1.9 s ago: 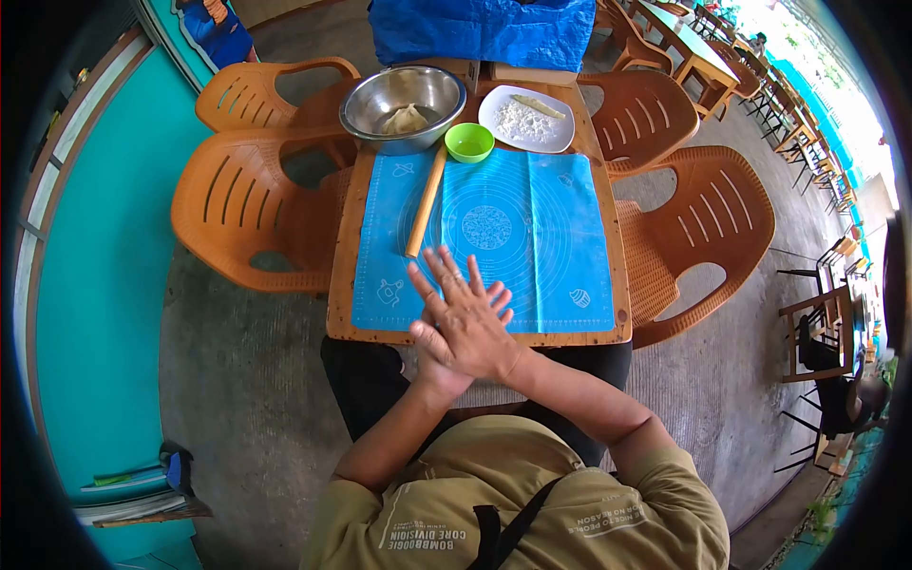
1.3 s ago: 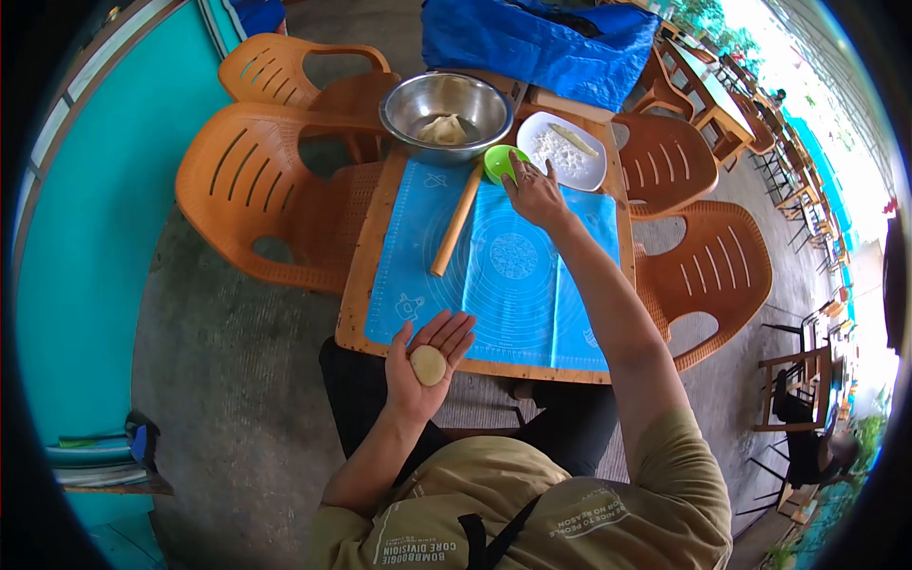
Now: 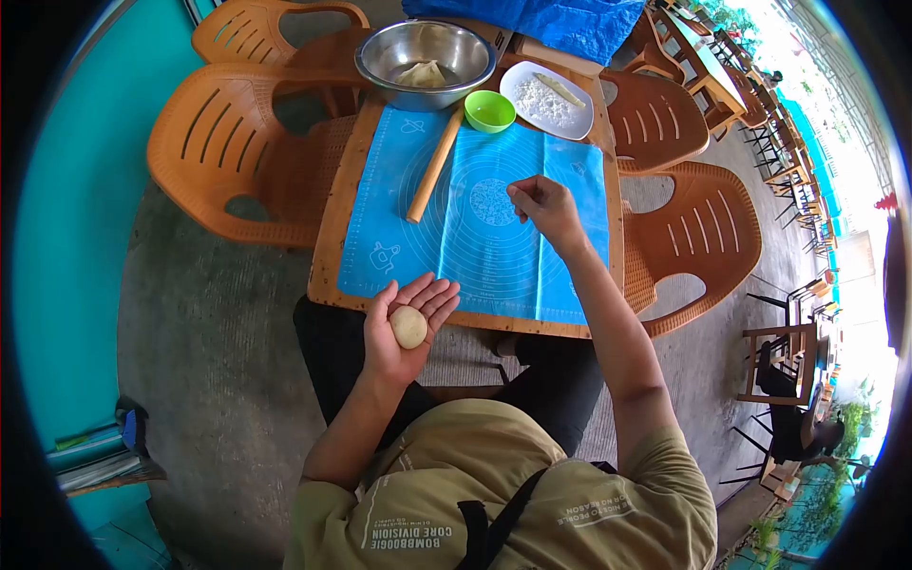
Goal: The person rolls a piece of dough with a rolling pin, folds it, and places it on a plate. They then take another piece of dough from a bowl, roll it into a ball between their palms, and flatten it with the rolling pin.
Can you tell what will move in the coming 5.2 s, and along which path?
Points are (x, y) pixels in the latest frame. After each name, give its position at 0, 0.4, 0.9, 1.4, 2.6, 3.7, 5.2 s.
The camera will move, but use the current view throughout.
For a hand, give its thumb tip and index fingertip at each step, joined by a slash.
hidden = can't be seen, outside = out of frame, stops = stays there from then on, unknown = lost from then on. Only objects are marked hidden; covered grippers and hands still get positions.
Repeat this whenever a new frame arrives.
small piece of dough: (408, 326) (404, 329) (401, 326) (379, 301) (371, 302) hidden (369, 304)
left hand: (391, 278)/(431, 271) (387, 280)/(426, 274) (386, 279)/(423, 272) (366, 263)/(390, 252) (354, 268)/(382, 255) unknown
right hand: (509, 186)/(510, 189) (490, 219)/(490, 210) (485, 244)/(488, 211) (457, 230)/(461, 195) (537, 227)/(563, 201) (506, 262)/(526, 227) (468, 177)/(482, 148)

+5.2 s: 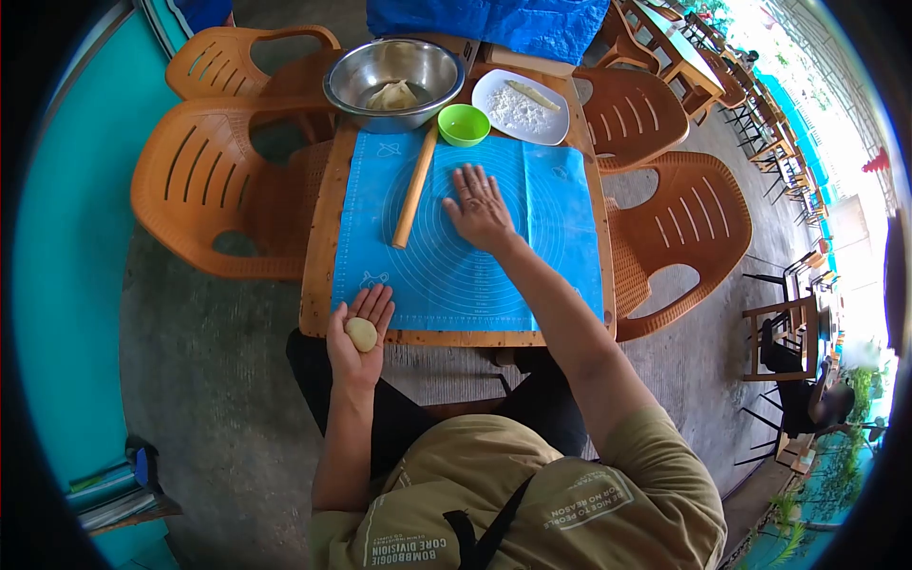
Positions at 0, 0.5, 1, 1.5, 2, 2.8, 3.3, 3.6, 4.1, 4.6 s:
small piece of dough: (361, 333) (359, 332) (360, 333) (391, 315) (432, 293) (425, 313) (484, 289) (510, 201) (481, 219) (480, 218)
left hand: (341, 299)/(368, 283) (342, 298)/(367, 283) (335, 295)/(363, 273) (402, 249)/(444, 221) (376, 247)/(432, 218) (380, 273)/(439, 251) (423, 281)/(435, 271) (431, 292)/(444, 281) (414, 232)/(392, 214) (403, 205)/(390, 206)
right hand: (446, 196)/(459, 164) (525, 217)/(547, 194) (517, 250)/(516, 238) (436, 337)/(440, 261) (449, 330)/(433, 262) (438, 333)/(442, 272) (496, 274)/(477, 271) (501, 209)/(512, 180) (482, 243)/(486, 210) (479, 247)/(485, 211)

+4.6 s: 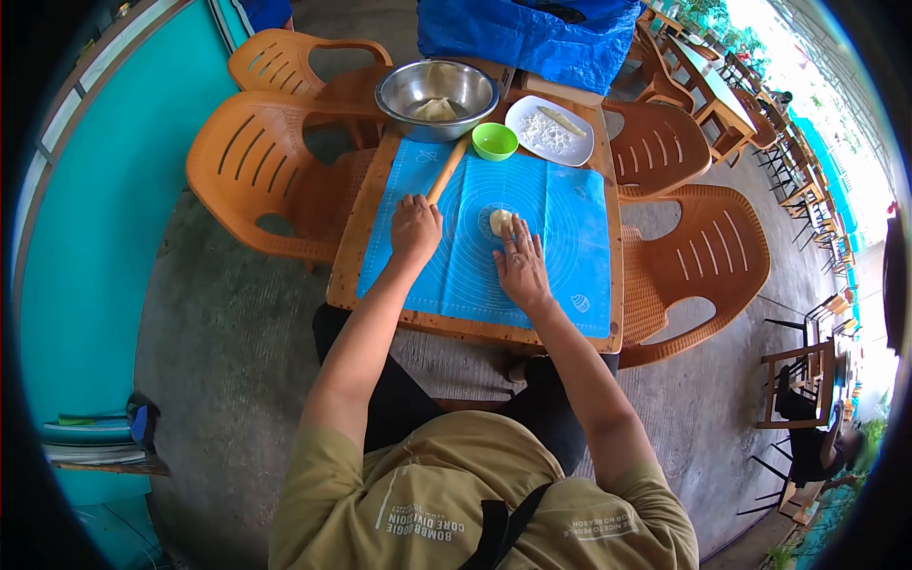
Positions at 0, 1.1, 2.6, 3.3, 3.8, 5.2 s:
wooden rolling pin: (443, 177) (510, 237) (502, 224) (501, 219) (501, 223) (500, 243)
left hand: (433, 203)/(423, 203) (477, 238)/(478, 223) (486, 207)/(472, 187) (487, 198)/(473, 178) unknown
right hand: (497, 247)/(505, 215) (505, 240)/(522, 235) (519, 223)/(524, 201) (518, 212)/(525, 194) (519, 223)/(527, 200) (523, 264)/(525, 233)

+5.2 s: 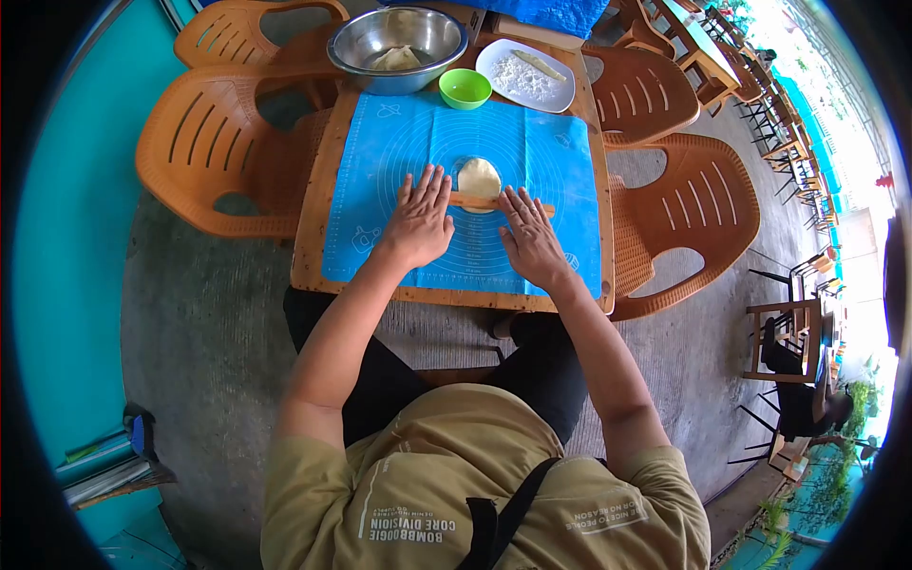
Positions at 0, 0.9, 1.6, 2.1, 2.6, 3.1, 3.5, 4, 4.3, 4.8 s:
wooden rolling pin: (477, 201) (477, 202) (479, 183) (478, 174) (477, 170) (477, 168) (479, 166) (480, 162) (480, 159) (480, 153)
right hand: (504, 224)/(505, 190) (502, 223)/(505, 189) (499, 178)/(509, 151) (498, 159)/(509, 133) (498, 147)/(509, 122) (499, 143)/(509, 123) (509, 185)/(509, 153) (504, 180)/(507, 149) (502, 168)/(507, 141) (499, 151)/(507, 128)

